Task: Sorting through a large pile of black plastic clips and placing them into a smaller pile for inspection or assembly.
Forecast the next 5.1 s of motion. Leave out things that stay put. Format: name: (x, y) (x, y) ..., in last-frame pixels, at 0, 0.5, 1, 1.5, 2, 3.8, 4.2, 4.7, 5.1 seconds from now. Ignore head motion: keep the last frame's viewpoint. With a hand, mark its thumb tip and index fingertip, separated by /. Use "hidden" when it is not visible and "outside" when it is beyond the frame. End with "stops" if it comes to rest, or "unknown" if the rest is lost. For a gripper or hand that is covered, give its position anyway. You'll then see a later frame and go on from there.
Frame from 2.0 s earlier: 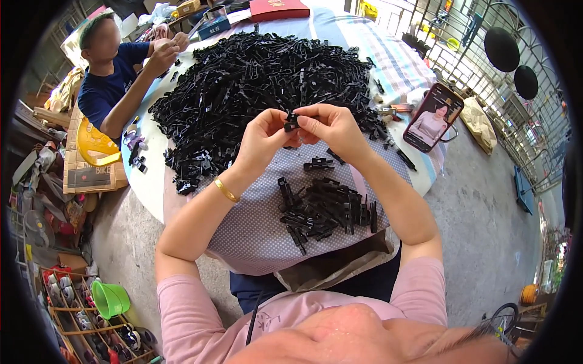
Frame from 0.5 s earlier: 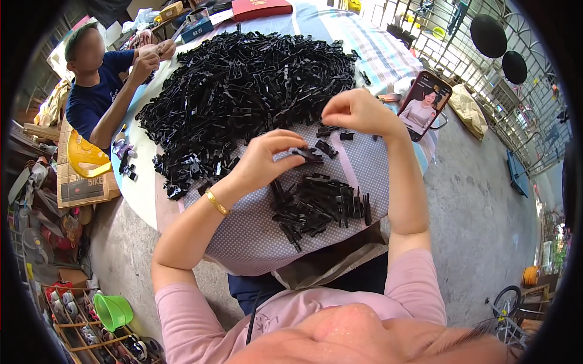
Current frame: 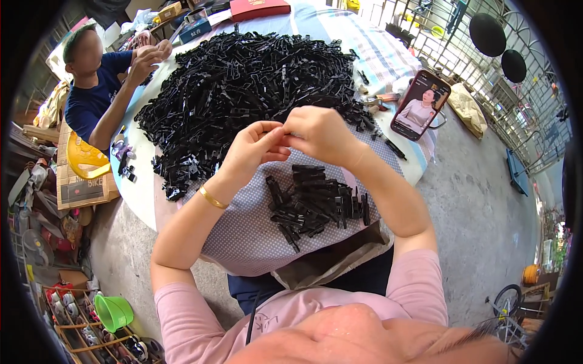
black plastic clip: hidden (280, 132) (282, 132) (274, 122) (278, 120) hidden hidden hidden hidden
left hand: (278, 128)/(283, 131) (281, 142)/(280, 119) (278, 140)/(277, 123) (271, 130)/(272, 118) (268, 124)/(271, 114) (306, 179)/(311, 167) (307, 174)/(311, 168) (301, 156)/(309, 150) (282, 158)/(291, 152)
right hand: (290, 136)/(292, 129) (310, 104)/(307, 93) (312, 100)/(317, 99) (289, 125)/(292, 120) (288, 130)/(292, 124) outside/(433, 340) (390, 209)/(389, 190) (313, 138)/(323, 124) (308, 141)/(310, 128)

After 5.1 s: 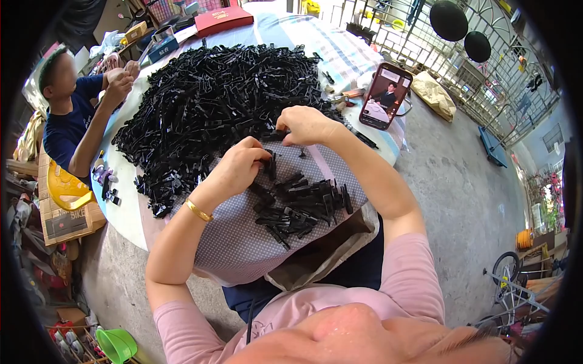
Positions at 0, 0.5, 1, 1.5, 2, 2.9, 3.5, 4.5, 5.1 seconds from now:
small black plastic clip piece: hidden (260, 145) (256, 133) (256, 144) (248, 134) (251, 130) (257, 128) (264, 130) hidden
black plastic clip: hidden (274, 102) (272, 124) (265, 131) (258, 137) (265, 134) (267, 132) (271, 131) hidden
left hand: (259, 163)/(267, 156) (258, 154)/(259, 134) (258, 142)/(258, 133) (260, 153)/(256, 141) (239, 136)/(243, 134) (250, 142)/(248, 130) (254, 144)/(251, 130) (257, 143)/(256, 127) (292, 204)/(295, 186)
right hand: (282, 144)/(283, 132) (276, 114)/(276, 101) (273, 118)/(271, 112) (263, 140)/(259, 127) (261, 144)/(252, 127) (262, 144)/(255, 120) (263, 145)/(260, 127) (267, 141)/(268, 126) (273, 134)/(264, 126)

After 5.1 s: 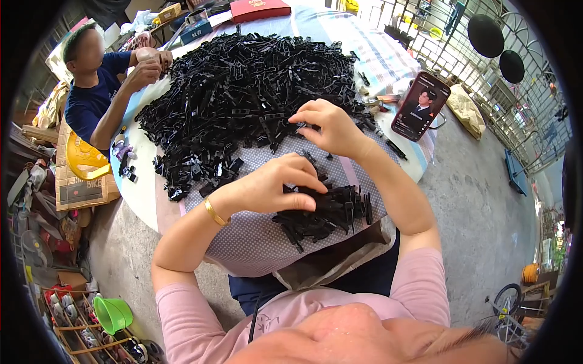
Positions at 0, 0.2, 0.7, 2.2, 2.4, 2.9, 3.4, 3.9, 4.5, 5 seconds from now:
black plastic clip: hidden hidden (279, 137) (285, 130) (284, 122) (282, 127) (287, 126) (314, 172) hidden hidden
left hand: (312, 206)/(319, 188) (279, 142)/(273, 139) (271, 151)/(264, 144) (272, 125)/(280, 119) (272, 124)/(277, 116) (274, 133)/(278, 117) (277, 130)/(278, 112) (303, 172)/(311, 161) (283, 127)/(284, 124) (267, 119)/(276, 117)
right hand: (302, 130)/(294, 121) (287, 133)/(279, 118) (290, 133)/(280, 127) (297, 127)/(287, 122) (293, 123)/(283, 119) (295, 129)/(288, 120) (291, 135)/(288, 118) (327, 96)/(322, 87) (320, 106)/(322, 103) (302, 119)/(292, 110)

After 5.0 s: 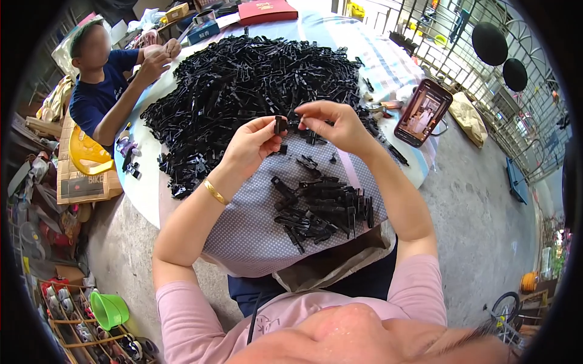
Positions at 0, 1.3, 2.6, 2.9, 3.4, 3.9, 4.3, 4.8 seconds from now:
black plastic clip: (280, 126) (293, 128) hidden hidden hidden hidden hidden hidden
black plastic clip: hidden hidden (305, 123) (291, 137) (294, 128) (297, 133) hidden hidden
left hand: (272, 122)/(281, 120) (285, 137)/(284, 108) (276, 128)/(283, 125) (276, 129)/(282, 126) (283, 134)/(287, 126) (288, 139)/(291, 128) (309, 199)/(318, 179) (261, 127)/(260, 124)
right hand: (307, 123)/(297, 113) (294, 140)/(295, 124) (319, 119)/(316, 114) (306, 131)/(298, 125) (305, 127)/(301, 119) (300, 141)/(298, 123) (322, 104)/(318, 97) (308, 112)/(311, 106)

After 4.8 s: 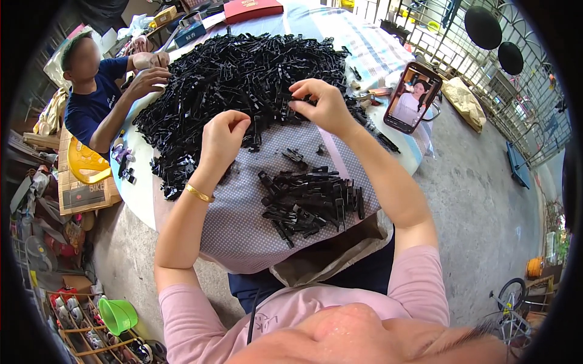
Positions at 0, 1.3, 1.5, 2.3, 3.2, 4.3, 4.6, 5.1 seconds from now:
black plastic clip: (302, 100) (268, 128) (267, 125) (275, 120) (270, 134) (288, 143) hidden hidden
left hand: (246, 124)/(245, 121) (261, 133)/(267, 118) (262, 131)/(263, 115) (265, 129)/(266, 113) (259, 123)/(265, 129) (281, 153)/(282, 138) (299, 205)/(305, 179) (256, 130)/(254, 119)
right hand: (292, 105)/(295, 99) (276, 132)/(273, 122) (272, 132)/(271, 117) (276, 134)/(281, 117) (282, 137)/(284, 131) (306, 93)/(289, 99) (286, 120)/(282, 112) (286, 123)/(284, 118)

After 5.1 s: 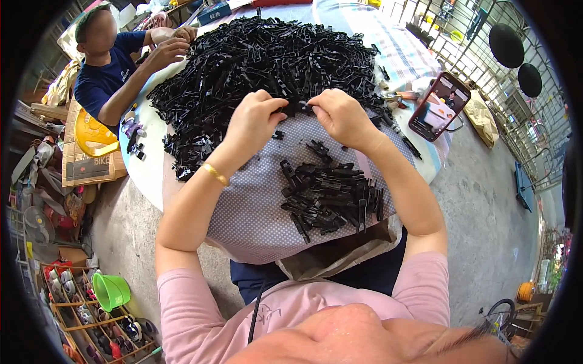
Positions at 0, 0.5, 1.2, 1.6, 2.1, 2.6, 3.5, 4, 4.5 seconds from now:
black plastic clip: hidden hidden hidden hidden hidden hidden (296, 107) (297, 112) (311, 115)
left hand: (281, 117)/(280, 105) (282, 116)/(280, 108) (289, 115)/(292, 109) (290, 117)/(296, 108) (294, 124)/(297, 113) (306, 138)/(307, 129) (289, 115)/(289, 98) (293, 120)/(294, 102) (294, 120)/(298, 98)
right hand: (314, 113)/(312, 108) (311, 117)/(302, 104) (307, 124)/(304, 108) (303, 128)/(304, 104) (309, 121)/(307, 100) (324, 111)/(312, 102) (303, 114)/(296, 108) (304, 123)/(303, 112) (304, 130)/(307, 108)

